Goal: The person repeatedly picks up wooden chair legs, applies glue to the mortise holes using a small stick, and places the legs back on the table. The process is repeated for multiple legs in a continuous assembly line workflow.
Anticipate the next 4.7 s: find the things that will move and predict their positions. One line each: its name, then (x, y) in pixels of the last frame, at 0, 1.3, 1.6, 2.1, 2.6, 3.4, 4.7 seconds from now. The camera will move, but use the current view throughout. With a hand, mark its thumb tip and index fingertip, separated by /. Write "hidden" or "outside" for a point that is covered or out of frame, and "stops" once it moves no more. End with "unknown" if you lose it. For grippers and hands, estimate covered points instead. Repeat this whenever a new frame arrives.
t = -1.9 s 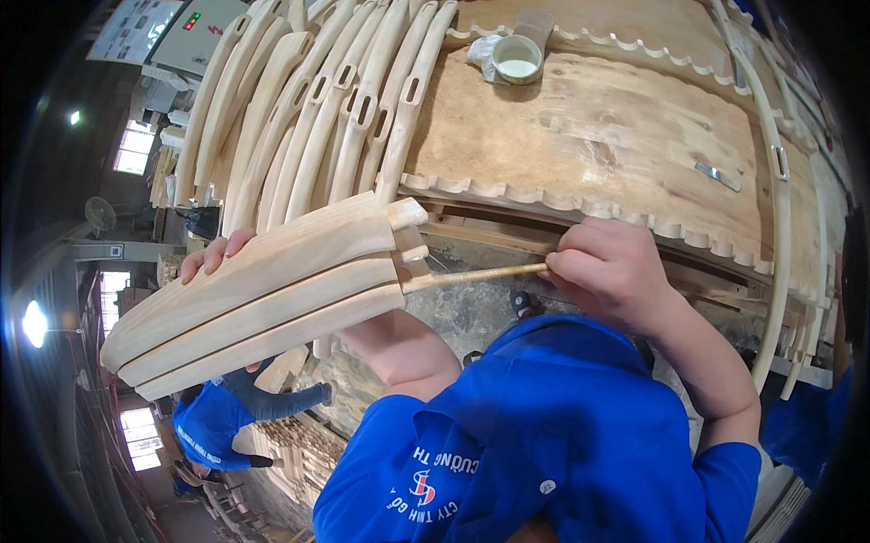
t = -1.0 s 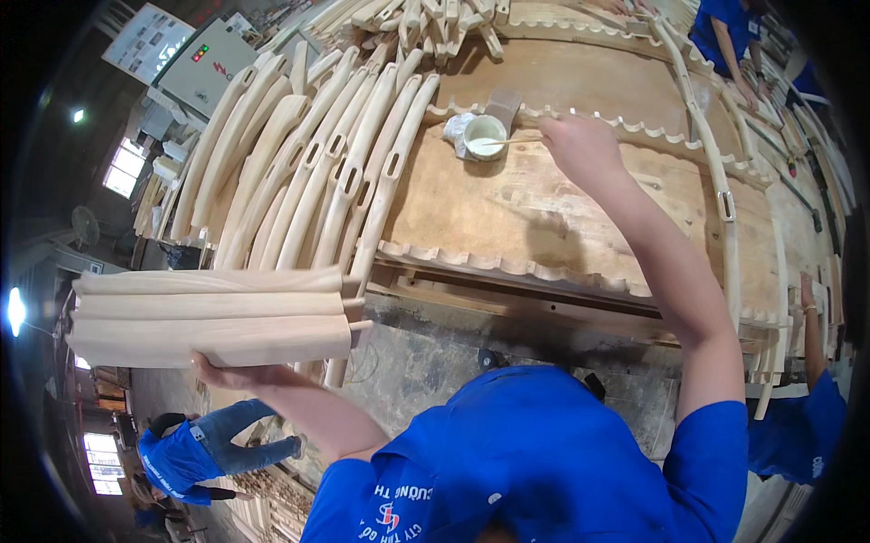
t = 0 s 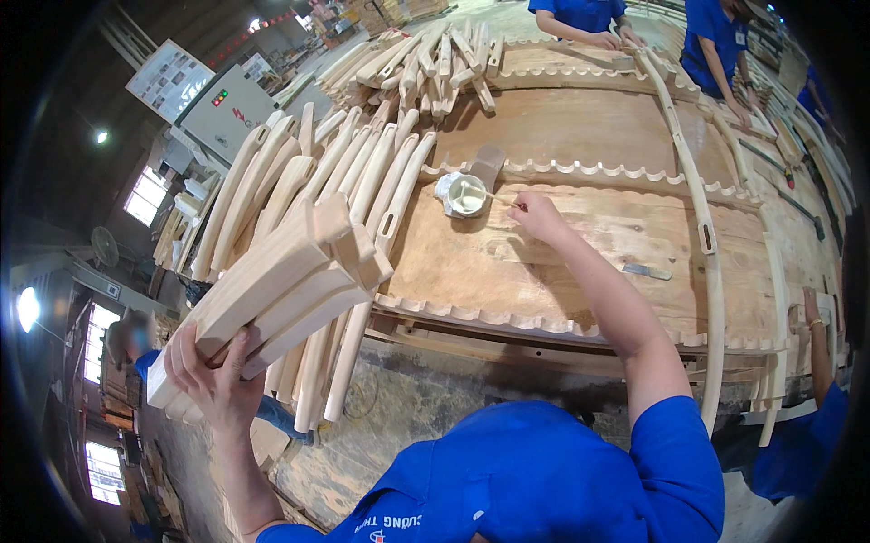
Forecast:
bundle of three wooden rails with tenons: (269, 296) (281, 303) (284, 305) (289, 304) (287, 306) (291, 308) (407, 371)
thin wooden glue stick: (500, 200) (441, 188) (449, 212) (458, 217) (478, 247) (482, 233) (508, 251)
left hand: (249, 349)/(241, 328) (270, 339)/(275, 320) (275, 339)/(290, 319) (278, 337)/(289, 321) (276, 342)/(285, 321) (275, 346)/(284, 328) (382, 415)/(402, 373)
right hand: (512, 210)/(516, 210) (486, 176)/(496, 174) (497, 196)/(507, 196) (491, 207)/(497, 204) (511, 227)/(522, 224) (523, 215)/(530, 217) (540, 236)/(551, 242)

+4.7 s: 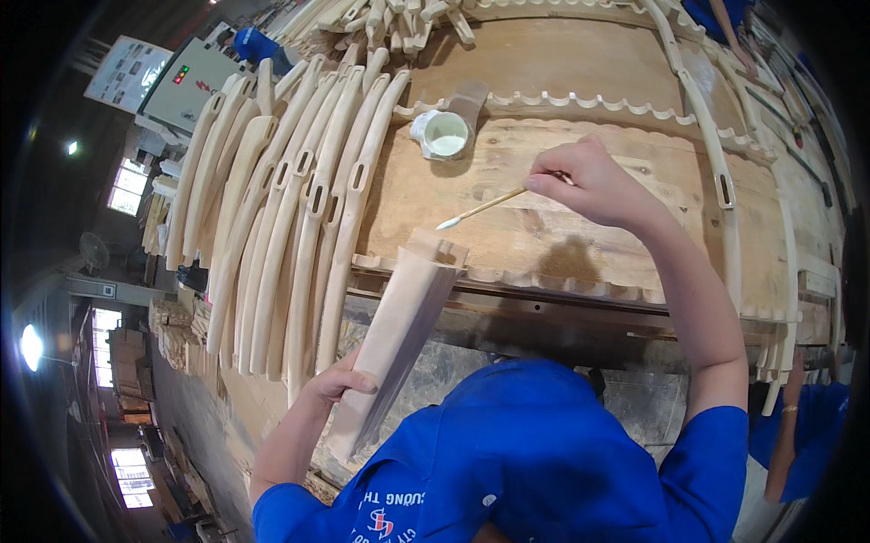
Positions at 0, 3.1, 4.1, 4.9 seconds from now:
bundle of three wooden rails with tenons: (394, 339) (392, 338) hidden (792, 285)
thin wooden glue stick: (496, 201) (488, 138) (517, 166) (517, 166)
right hand: (535, 183)/(547, 189) (515, 145)/(518, 143) unknown

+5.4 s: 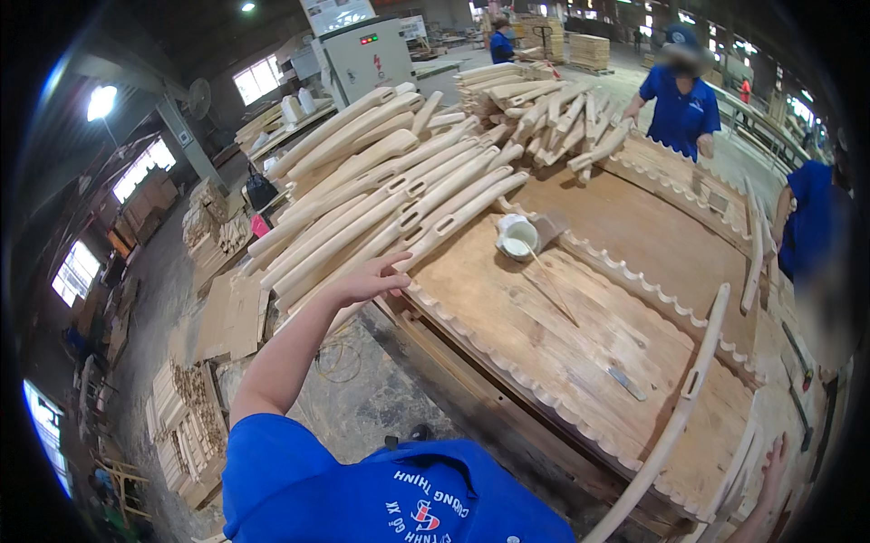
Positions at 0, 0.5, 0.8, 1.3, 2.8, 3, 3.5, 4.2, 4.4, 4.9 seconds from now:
thin wooden glue stick: (553, 288) (553, 288) (553, 288) (553, 288) (546, 267) (544, 261) (528, 240) (543, 257) (543, 260) hidden
left hand: (409, 281)/(409, 253) (280, 238)/(281, 224) (256, 224)/(257, 218) (273, 220)/(279, 219) (402, 390)/(399, 367) (406, 395)/(408, 376) (408, 390)/(409, 369) (414, 398)/(416, 382) (414, 397)/(414, 381) (419, 390)/(422, 372)
right hand: (774, 436)/(779, 430) (635, 321)/(642, 302) (534, 314)/(545, 304) (502, 332)/(508, 340) (558, 287)/(564, 285) (564, 281)/(567, 282) (547, 237)/(549, 235) (556, 271)/(560, 270) (553, 273)/(559, 276) (582, 256)/(587, 251)

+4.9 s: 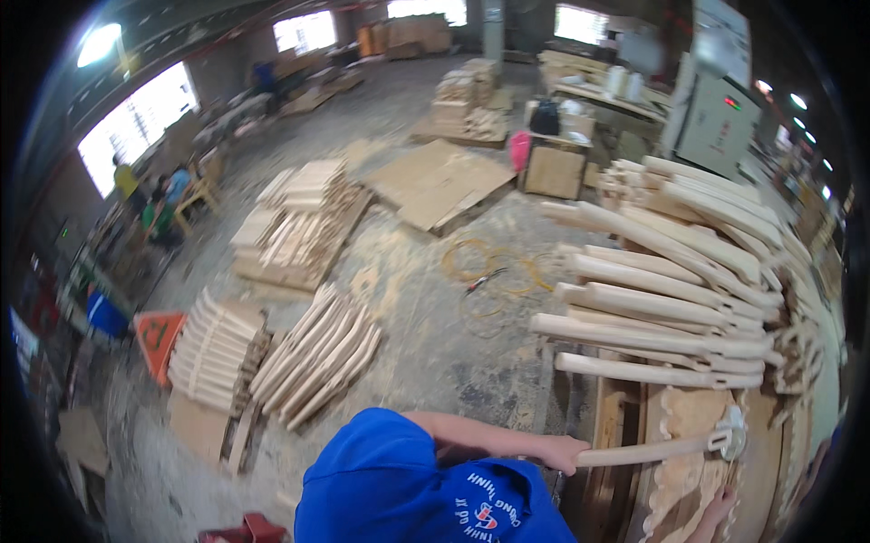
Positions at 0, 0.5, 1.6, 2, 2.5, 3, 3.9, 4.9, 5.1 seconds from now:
thin wooden glue stick: hidden hidden (717, 465) (716, 465) (720, 462) (721, 463) (710, 463) (719, 442) (719, 438)
short wooden leg with end mortise: (642, 453) (636, 457) (645, 450) (646, 450) (650, 450) (652, 452) (653, 454) (661, 452) (661, 446)
left hand: (568, 471)/(580, 456) (571, 474)/(586, 459) (550, 471)/(559, 454) (550, 472)/(559, 453) (552, 473)/(559, 456) (554, 475)/(560, 458) (557, 479)/(566, 461) (574, 475)/(586, 448) (576, 471)/(591, 449)
right hand: (719, 480)/(723, 479) (716, 484)/(718, 483) (710, 490)/(709, 491) (707, 490)/(706, 493) (710, 485)/(709, 488) (712, 488)/(712, 491) (702, 489)/(701, 492) (731, 449)/(731, 450) (727, 452)/(729, 454)

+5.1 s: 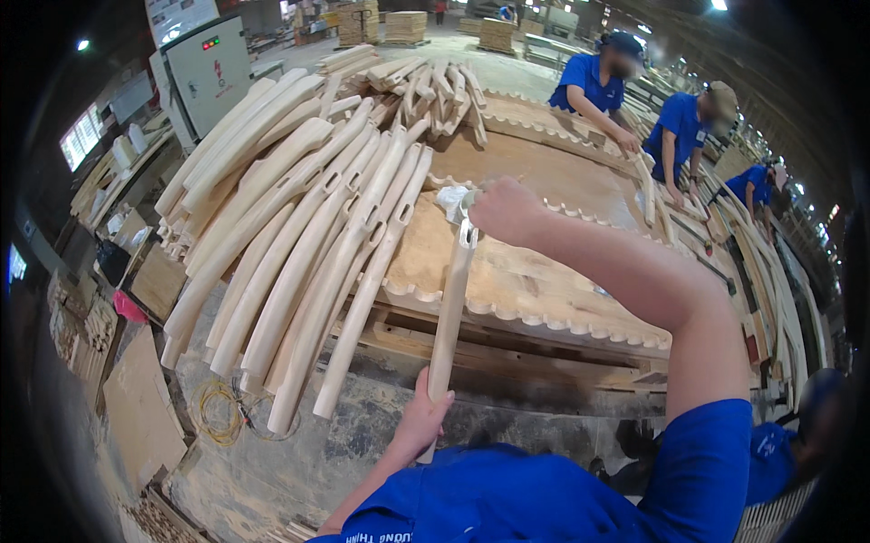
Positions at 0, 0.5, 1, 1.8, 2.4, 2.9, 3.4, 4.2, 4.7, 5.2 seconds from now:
thin wooden glue stick: (470, 228) (493, 213) (512, 230) (521, 261) (708, 417) (718, 446) (670, 377) (498, 208) (508, 213) (508, 219)
short wooden leg with end mortise: (450, 315) (452, 315) (457, 315) (469, 318) (712, 307) (714, 303) (715, 301) hidden hidden hidden
long curved wooden leg with mortises: (371, 221) (371, 221) (371, 221) (371, 221) (371, 221) (371, 221) (371, 221) (372, 231) (419, 291) (418, 297)
left hand: (453, 394)/(431, 370) (449, 394)/(432, 369) (442, 393)/(431, 368) (451, 398)/(434, 365) (689, 330)/(682, 287) (710, 336)/(701, 311) (393, 278)/(370, 244) (360, 381)/(350, 355) (411, 416)/(391, 392) (426, 413)/(407, 392)
right hand: (492, 219)/(495, 217) (512, 204)/(511, 203) (529, 236)/(534, 238) (542, 271)/(537, 282) (707, 421)/(699, 429) (709, 459)/(701, 462) (674, 369)/(668, 376) (515, 208)/(514, 206) (524, 225)/(525, 225) (516, 228)/(518, 227)

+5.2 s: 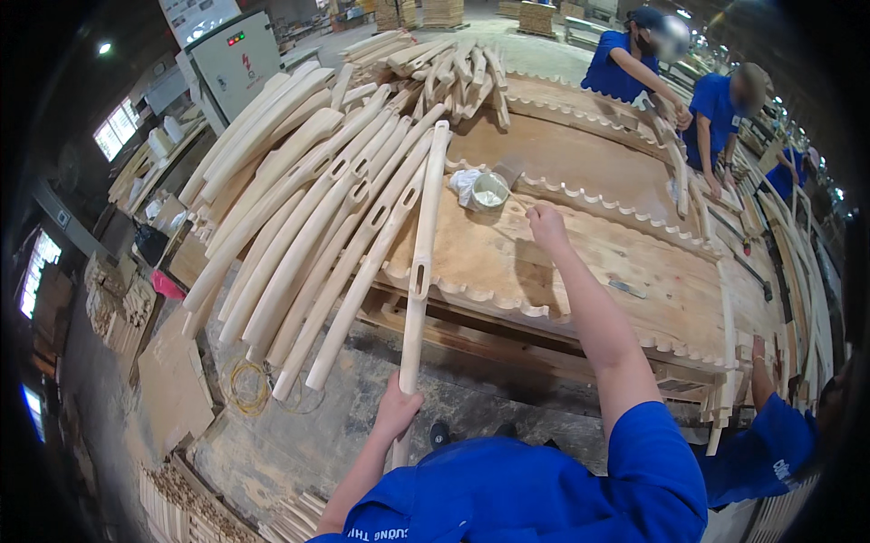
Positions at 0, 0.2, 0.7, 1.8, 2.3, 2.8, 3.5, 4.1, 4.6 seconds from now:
thin wooden glue stick: (517, 204) (511, 207) (473, 242) (458, 275) (461, 266) (457, 291) (464, 285) (439, 285) (414, 286)
left hand: (420, 397)/(406, 375) (416, 398)/(402, 376) (417, 397)/(404, 378) (416, 396)/(403, 377) (416, 396)/(403, 377) (415, 396)/(403, 378) (417, 395)/(404, 377) (415, 387)/(399, 358) (414, 388)/(398, 361)
right hand: (525, 213)/(528, 213) (521, 216)/(526, 214) (497, 249)/(497, 250) (482, 280)/(484, 280) (484, 274)/(486, 275) (483, 293)/(487, 292) (491, 291)/(493, 291) (436, 273)/(437, 271) (428, 264)/(432, 263)

